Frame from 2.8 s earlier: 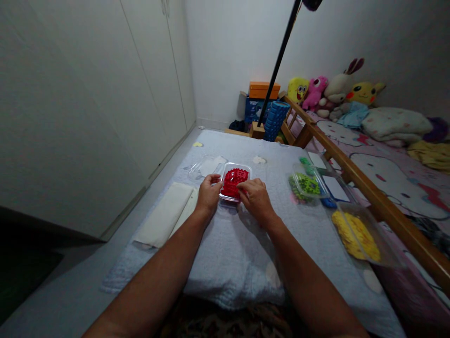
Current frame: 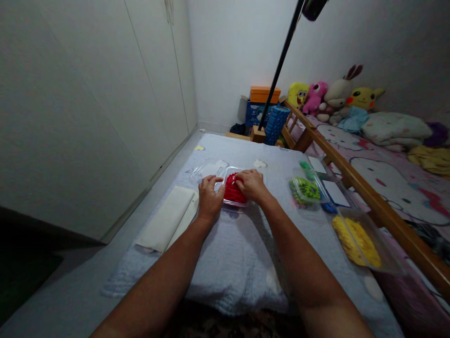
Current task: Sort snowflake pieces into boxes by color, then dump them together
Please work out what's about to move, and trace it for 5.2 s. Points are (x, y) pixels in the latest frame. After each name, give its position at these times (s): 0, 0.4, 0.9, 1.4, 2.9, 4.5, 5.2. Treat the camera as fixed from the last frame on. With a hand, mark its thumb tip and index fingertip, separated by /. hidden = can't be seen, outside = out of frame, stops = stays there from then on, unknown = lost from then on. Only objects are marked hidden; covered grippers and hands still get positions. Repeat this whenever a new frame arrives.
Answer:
clear lid with white label: (207, 172) (207, 172) (209, 172) (208, 173) (241, 179) (238, 183) (238, 184)
left hand: (223, 186)/(223, 181) (217, 186)/(219, 180) (211, 185)/(213, 180) (211, 183)/(212, 182) (228, 190)/(224, 196) (223, 191)/(223, 189) (225, 183)/(226, 183)
right hand: (237, 182)/(234, 180) (245, 179)/(240, 174) (257, 192)/(254, 186) (248, 193)/(247, 183) (255, 193)/(258, 181) (248, 191)/(252, 183) (248, 190)/(251, 183)

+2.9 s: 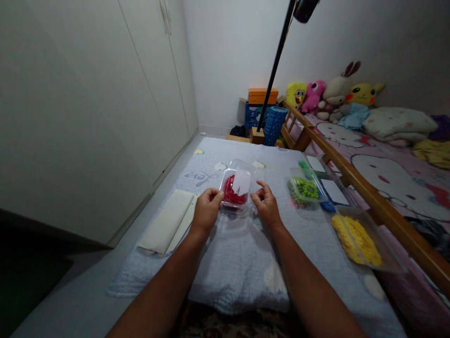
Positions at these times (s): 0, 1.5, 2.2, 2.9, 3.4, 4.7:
left hand: (224, 192)/(221, 198) (221, 193)/(221, 191) (223, 185)/(224, 185) (224, 183)/(224, 184) (224, 187)/(223, 188) (225, 178)/(223, 181)
right hand: (252, 194)/(255, 182) (245, 192)/(249, 185) (245, 192)/(249, 185) (245, 191)/(249, 186) (247, 184)/(250, 181) (245, 175)/(246, 177)

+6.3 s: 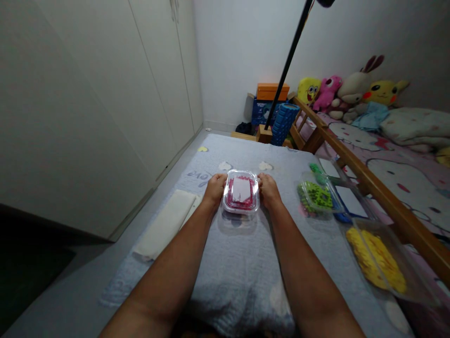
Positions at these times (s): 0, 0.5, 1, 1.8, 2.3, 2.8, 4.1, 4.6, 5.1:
small clear box of red snowflake pieces: (241, 194) (240, 192) (260, 180) (285, 163) (300, 163) (300, 164) (304, 166) stops
clear lid with white label: (241, 191) (240, 188) (261, 176) (287, 158) (302, 159) (302, 159) (306, 162) stops
left hand: (229, 175)/(226, 180) (217, 172)/(217, 175) unknown
right hand: (259, 173)/(258, 178) (234, 211)/(234, 205) (255, 193)/(254, 191) (280, 166)/(279, 165) (297, 166)/(294, 163) (299, 167)/(295, 165) (270, 215)/(268, 211) (327, 223)/(325, 216) (366, 241)/(356, 227)

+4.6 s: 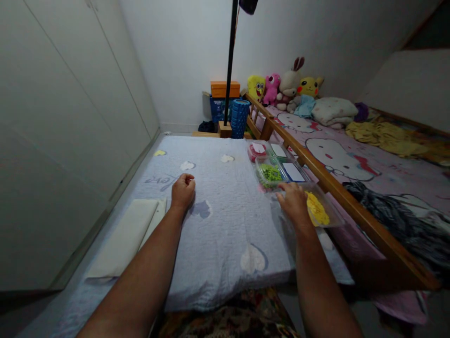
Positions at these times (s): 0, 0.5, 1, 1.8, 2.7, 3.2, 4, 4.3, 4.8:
large clear rectangular box: (317, 209) (318, 207) (280, 203) (229, 190) (225, 187) (224, 184) (223, 184) (223, 188) (226, 188)
large clear rectangular lid: (321, 205) (320, 202) (282, 197) (230, 184) (225, 181) (224, 179) (224, 180) (224, 183) (226, 183)
bunch of yellow snowflake pieces: (315, 209) (313, 208) (273, 205) (228, 190) (223, 187) (222, 184) (222, 184) (222, 189) (225, 188)
left hand: (193, 182)/(194, 179) (193, 182)/(194, 180) (194, 183)/(196, 180) (212, 185)/(213, 189) (214, 186)/(212, 189) (216, 189)/(213, 190) (216, 188)/(211, 189) (215, 187)/(212, 187) (217, 175)/(217, 172)
right hand: (277, 193)/(276, 188) (304, 198)/(298, 190) (274, 208)/(267, 201) (228, 182)/(227, 173) (216, 201)/(219, 189) (213, 200)/(215, 196) (212, 200)/(213, 199) (226, 178)/(226, 177) (232, 170)/(232, 167)

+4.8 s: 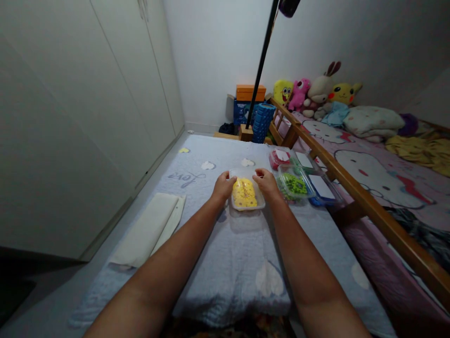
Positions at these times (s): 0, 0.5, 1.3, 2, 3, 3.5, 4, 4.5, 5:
large clear rectangular box: (245, 193) (245, 194) (245, 193) (243, 193) (221, 189) (229, 191) (228, 194) (235, 195) (216, 183)
large clear rectangular lid: (245, 189) (245, 187) (245, 183) (245, 181) (256, 185) (254, 180) (254, 177) (259, 176) (257, 175)
bunch of yellow snowflake pieces: (244, 193) (244, 193) (244, 194) (242, 193) (221, 187) (237, 193) (242, 197) stops
left hand: (237, 179)/(237, 175) (235, 179)/(235, 173) (234, 175)/(232, 165) (229, 183)/(224, 180) (212, 180)/(212, 183) (232, 195)/(227, 183) (232, 203)/(230, 185) (238, 202)/(240, 184) (222, 186)/(212, 169)
right hand: (253, 176)/(253, 173) (253, 173)/(253, 168) (255, 173)/(255, 166) (262, 180)/(258, 178) (264, 188)/(266, 180) (266, 186)/(269, 180) (264, 182)/(269, 178) stops

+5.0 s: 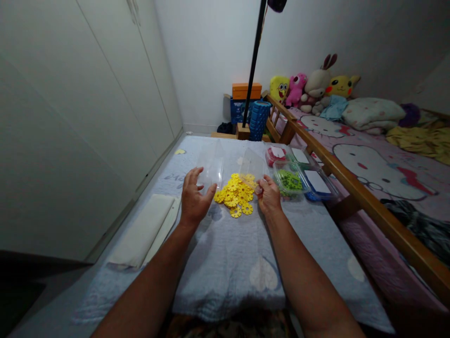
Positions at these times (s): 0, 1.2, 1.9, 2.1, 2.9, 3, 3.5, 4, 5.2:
large clear rectangular box: (210, 182) (228, 183) (227, 183) (233, 184) (223, 211) (216, 214) (210, 219) (211, 218) (216, 209)
large clear rectangular lid: (251, 173) (231, 178) (228, 178) (233, 181) (223, 205) (216, 209) (210, 213) (211, 212) (216, 203)
left hand: (215, 185)/(205, 169) (217, 186)/(219, 186) (215, 192)/(209, 193) (217, 194)/(212, 196) (217, 184)/(218, 182) (214, 182)/(216, 182) (204, 185)/(206, 191) (203, 187)/(204, 191) (203, 198)/(200, 208)
right hand: (258, 179)/(264, 176) (240, 183)/(243, 177) (236, 185)/(241, 178) (245, 180)/(248, 177) (239, 178)/(232, 186) (232, 181)/(227, 189) (227, 184)/(227, 192) (228, 184)/(229, 193) (229, 193)/(233, 204)

